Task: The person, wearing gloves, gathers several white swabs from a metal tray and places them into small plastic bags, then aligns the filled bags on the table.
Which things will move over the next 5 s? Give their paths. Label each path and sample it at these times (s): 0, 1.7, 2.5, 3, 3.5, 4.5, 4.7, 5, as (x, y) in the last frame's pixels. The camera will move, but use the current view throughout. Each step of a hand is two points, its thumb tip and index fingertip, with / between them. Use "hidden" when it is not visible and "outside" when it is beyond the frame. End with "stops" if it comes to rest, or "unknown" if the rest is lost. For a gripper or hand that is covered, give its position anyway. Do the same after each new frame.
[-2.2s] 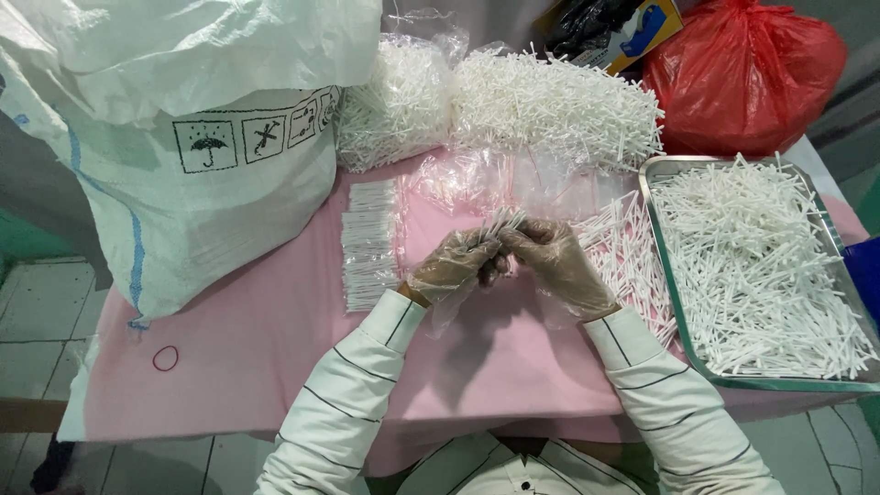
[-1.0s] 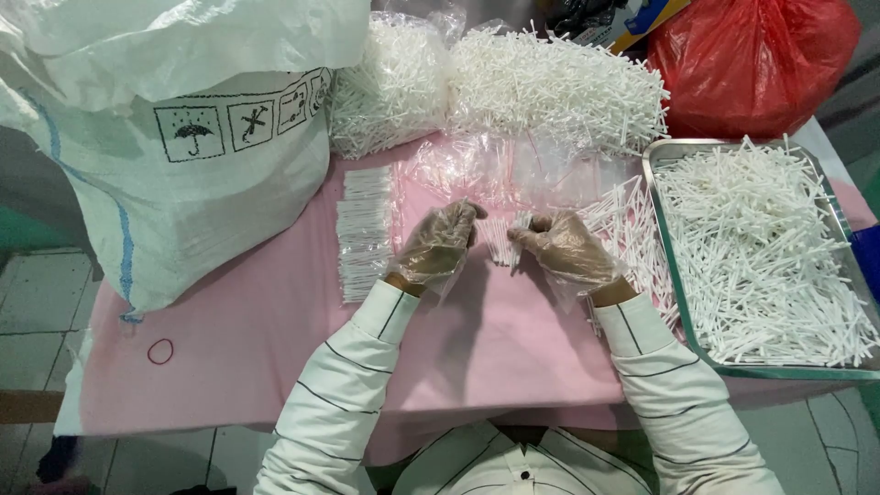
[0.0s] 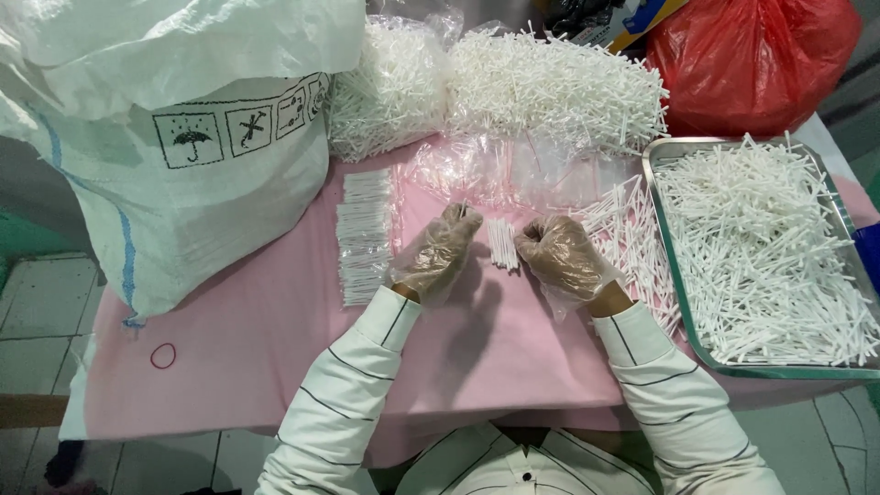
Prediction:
small bunch of white swabs: hidden hidden (608, 224) (621, 214) (623, 224) (590, 254) (595, 267) (597, 274)
left hand: (479, 216)/(473, 213) (532, 226)/(529, 229) (548, 224)/(555, 226) (549, 225)/(558, 226) (568, 236)/(571, 235) (576, 247)/(588, 228) (587, 256)/(597, 238) (575, 251)/(580, 239)
right hand: (548, 231)/(530, 221) (586, 221)/(608, 232) (615, 231)/(622, 217) (613, 226)/(619, 222) (606, 236)/(602, 243) (579, 270)/(600, 288) (568, 276)/(592, 285) (599, 284)/(618, 300)

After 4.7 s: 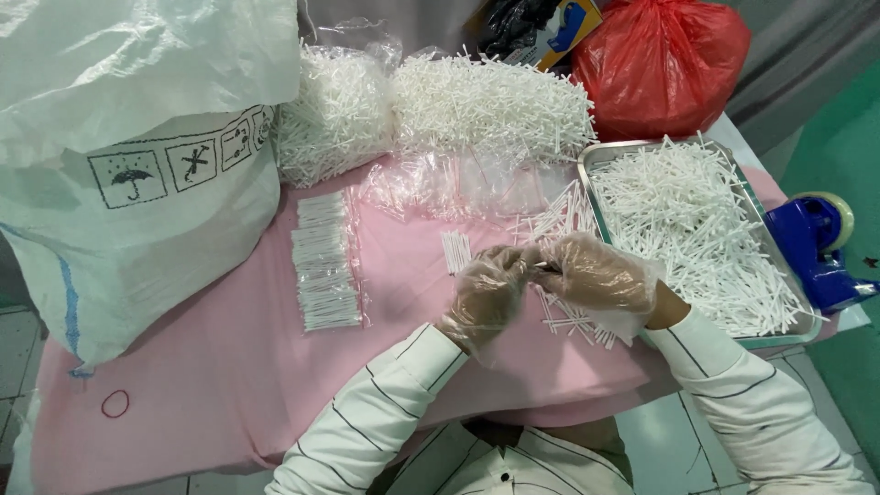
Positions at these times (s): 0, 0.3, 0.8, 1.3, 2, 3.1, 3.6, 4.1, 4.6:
small bunch of white swabs: (538, 267) (539, 273) (530, 239) (519, 244) (519, 244) (503, 242) (508, 241) (492, 246) (500, 235)
left hand: (531, 257)/(537, 240) (519, 253)/(523, 241) (518, 258)/(530, 262) (516, 251)/(524, 251) (514, 250)/(520, 252) (489, 288)/(497, 273) (471, 304)/(480, 270) (507, 247)/(514, 240) (523, 235)/(512, 230)
right hand: (512, 278)/(535, 283) (540, 282)/(558, 295) (550, 239)/(538, 221) (525, 236)/(519, 226) (525, 231)/(524, 219) (502, 257)/(503, 231) (514, 259)/(508, 226) (518, 242)/(507, 245) (494, 252)/(506, 271)

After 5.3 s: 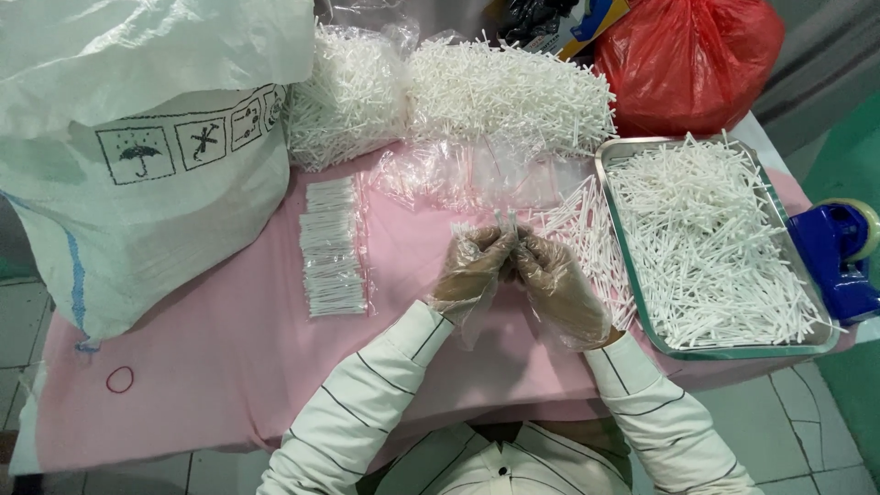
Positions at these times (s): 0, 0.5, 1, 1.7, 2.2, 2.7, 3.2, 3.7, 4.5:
small bunch of white swabs: (506, 227) (437, 200) (454, 234) (464, 221) (438, 212) (436, 209) (451, 211) (470, 219) (450, 217)
left hand: (540, 233)/(522, 227) (403, 202)/(441, 206) (464, 239)/(463, 244) (442, 208)/(433, 203) (397, 248)/(415, 227) (409, 231)/(434, 207) (460, 213)/(453, 212) (477, 225)/(469, 221) (463, 213)/(468, 218)
right hand: (510, 271)/(514, 240) (537, 256)/(514, 232) (489, 250)/(500, 260) (497, 263)/(495, 225) (638, 272)/(563, 209) (600, 227)/(574, 222) (543, 242)/(545, 247) (508, 244)/(508, 251) (527, 265)/(536, 273)

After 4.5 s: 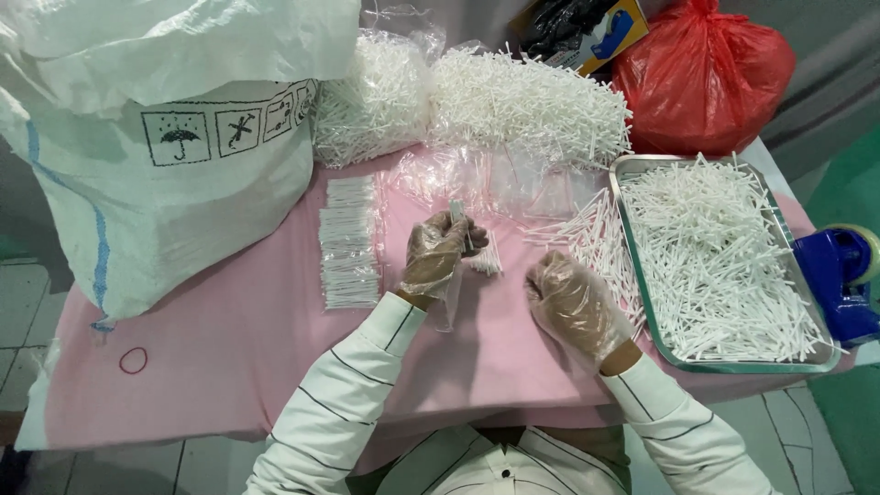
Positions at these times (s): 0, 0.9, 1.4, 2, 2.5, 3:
small bunch of white swabs: (458, 220) (478, 223) hidden hidden hidden hidden
left hand: (471, 217)/(475, 222) (499, 220)/(495, 221) (485, 208)/(470, 190) (464, 250)/(422, 234) (472, 246)/(466, 248) (481, 282)/(453, 215)
right hand: (530, 271)/(539, 278) (487, 258)/(487, 264) (464, 258)/(476, 269) (500, 246)/(501, 252) (472, 261)/(482, 260) (527, 241)/(525, 234)

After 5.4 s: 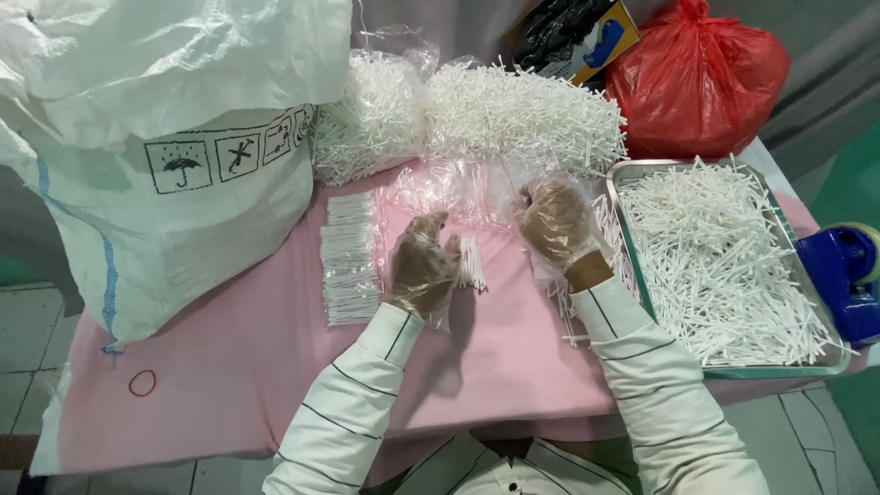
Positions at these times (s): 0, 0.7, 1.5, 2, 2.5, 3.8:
left hand: (409, 275)/(425, 227) (402, 258)/(417, 231) (436, 253)/(444, 232) (406, 261)/(428, 232) (397, 284)/(433, 236) (499, 247)/(502, 237)
right hand: (584, 218)/(545, 193) (508, 232)/(528, 199) (597, 287)/(570, 264) (609, 317)/(546, 256) (496, 265)/(498, 275) (513, 239)/(527, 212)

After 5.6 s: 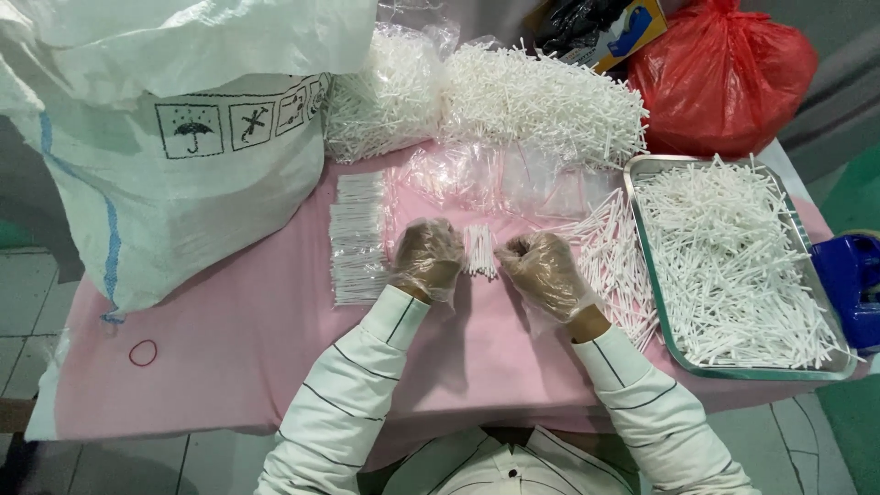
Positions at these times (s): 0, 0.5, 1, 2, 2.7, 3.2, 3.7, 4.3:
small clear plastic bag: hidden hidden hidden (429, 167) (435, 160) (439, 180) (466, 204) (477, 217)
left hand: (386, 274)/(408, 228) (392, 276)/(405, 234) (436, 254)/(413, 225) (400, 268)/(419, 235) (428, 227)/(405, 209) (472, 197)/(416, 153) (471, 217)/(451, 159) (481, 247)/(472, 178)
right hand: (508, 247)/(512, 259) (508, 224)/(515, 227) (435, 198)/(450, 180) (443, 170)/(453, 141) (444, 148)/(448, 130) (441, 169)/(443, 168) (454, 229)/(455, 229) (484, 222)/(477, 224)

